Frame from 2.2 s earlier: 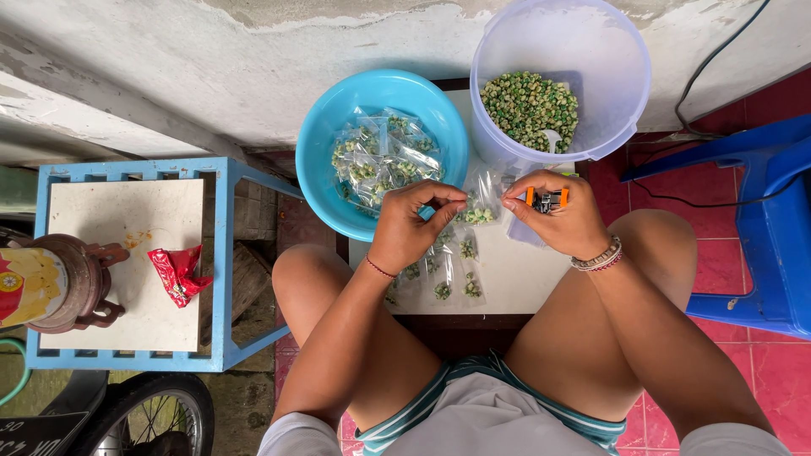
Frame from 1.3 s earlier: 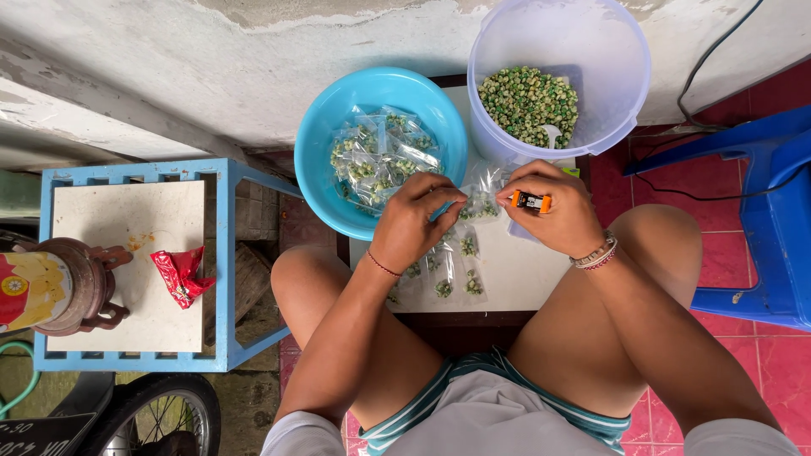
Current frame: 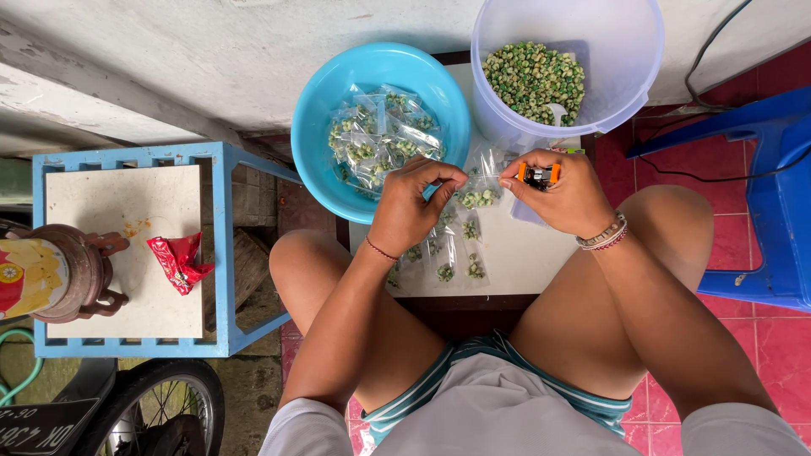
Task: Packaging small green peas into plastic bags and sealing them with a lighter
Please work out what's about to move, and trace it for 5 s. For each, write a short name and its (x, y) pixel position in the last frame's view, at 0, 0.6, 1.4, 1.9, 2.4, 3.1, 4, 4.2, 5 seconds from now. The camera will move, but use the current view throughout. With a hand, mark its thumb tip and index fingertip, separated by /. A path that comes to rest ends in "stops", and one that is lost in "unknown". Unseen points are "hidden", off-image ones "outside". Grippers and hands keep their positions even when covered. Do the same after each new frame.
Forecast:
small orange stapler: (539, 175) (544, 175) (526, 185) (508, 193) (529, 185) (532, 185) (503, 197) stops
small clear bag of peas: (480, 193) (482, 193) (482, 188) (477, 189) (483, 193) (471, 193) (466, 196) stops
left hand: (460, 180)/(463, 179) (461, 174)/(468, 176) (461, 186)/(468, 177) (458, 188)/(464, 181) (464, 191)/(473, 183) (483, 195)/(484, 182) (474, 194)/(478, 188) stops
right hand: (506, 180)/(505, 173) (504, 180)/(504, 174) (503, 184)/(501, 176) (502, 187)/(498, 178) (509, 188)/(504, 182) (505, 193)/(498, 184) (479, 222)/(486, 181) (479, 215)/(486, 180) (477, 211)/(485, 183)

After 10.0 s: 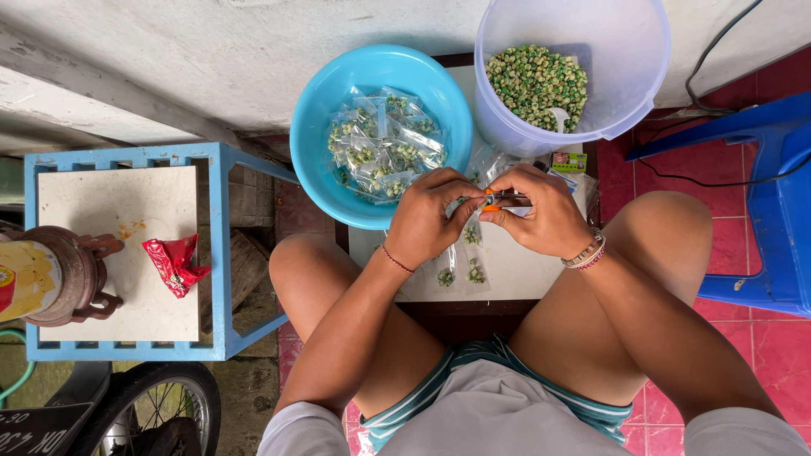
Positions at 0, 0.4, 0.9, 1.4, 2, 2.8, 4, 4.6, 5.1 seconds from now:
small orange stapler: (504, 200) (505, 202) (518, 181) (479, 245) (482, 234) (551, 180) (552, 178) (547, 191) (542, 195)
small clear bag of peas: (465, 203) (463, 204) (419, 151) (398, 107) (393, 115) hidden hidden hidden hidden
small clear bag of peas: (470, 233) (470, 233) (470, 233) (470, 233) (464, 231) (486, 197) (488, 192) stops
left hand: (479, 194)/(483, 194) (480, 197)/(482, 197) (399, 152)/(395, 148) (373, 115)/(376, 107) (381, 108)/(378, 101) (467, 189)/(461, 172) (476, 189)/(465, 178) (468, 187)/(471, 174) (470, 182)/(476, 176)
right hand: (486, 210)/(492, 191) (484, 210)/(492, 195) (499, 198)/(510, 168) (471, 255)/(473, 235) (476, 235)/(464, 226) (508, 193)/(506, 168) (506, 183)/(521, 172) (507, 185)/(509, 178) (509, 181)/(508, 178)

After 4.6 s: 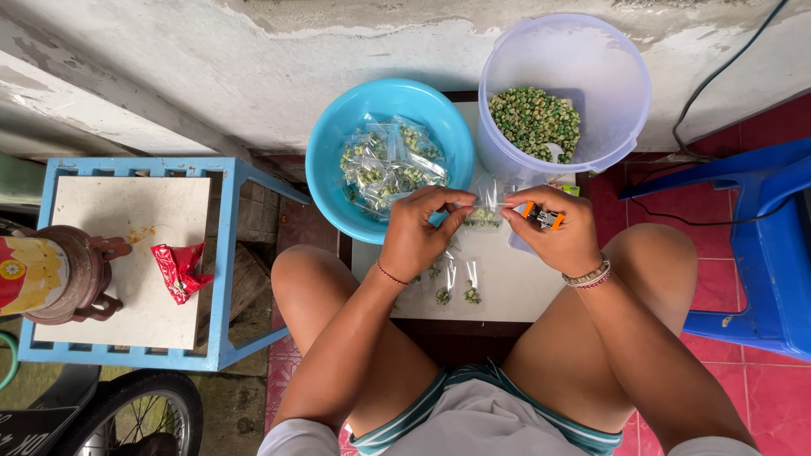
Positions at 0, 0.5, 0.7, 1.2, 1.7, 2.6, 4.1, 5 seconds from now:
small orange stapler: (542, 217) (538, 221) (543, 215) (542, 206) (532, 204) (519, 214) (531, 214) (508, 221)
left hand: (470, 209)/(473, 197) (472, 204)/(478, 199) (473, 209)/(474, 197) (472, 205)/(474, 206) (468, 208)/(472, 197) (466, 208)/(473, 206) (486, 217)/(484, 210) (480, 211)/(483, 212)
right hand: (507, 210)/(509, 204) (508, 206)/(507, 203) (507, 207)/(508, 202) (509, 210)/(512, 204) (503, 207)/(503, 196) (508, 209)/(503, 204) (504, 212)/(502, 203) (485, 243)/(494, 212)

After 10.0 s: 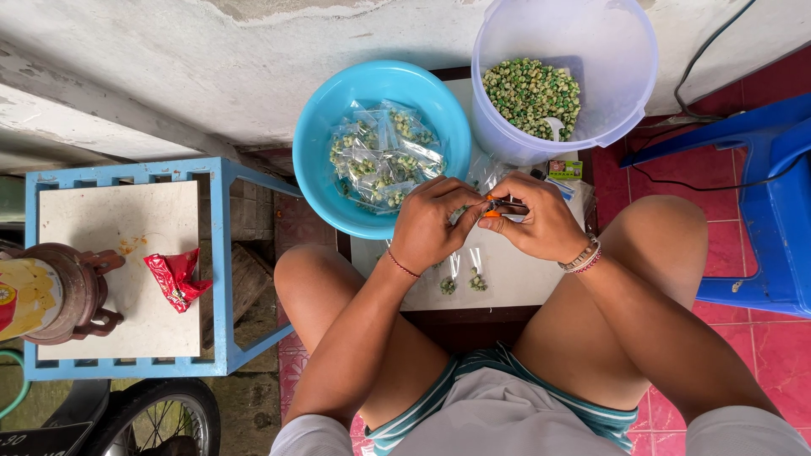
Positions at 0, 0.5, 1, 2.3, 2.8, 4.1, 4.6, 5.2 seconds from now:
small orange stapler: (504, 208) (503, 206) (513, 195) (533, 190) (539, 188) (540, 183) (537, 188) (549, 182)
small clear bag of peas: (463, 210) (462, 209) (400, 159) hidden hidden hidden hidden hidden
left hand: (481, 201)/(484, 206) (480, 199)/(482, 202) (381, 153)/(360, 156) (405, 151)/(414, 139) (474, 191)/(473, 184) (472, 189)/(471, 180) (472, 192)/(479, 183) (467, 188)/(462, 181)
right hand: (483, 216)/(490, 203) (479, 217)/(489, 199) (508, 209)/(503, 193) (512, 197)/(502, 186) (502, 204)/(498, 181) (505, 186)/(508, 171) (507, 190)/(505, 181) (506, 182)/(516, 174)

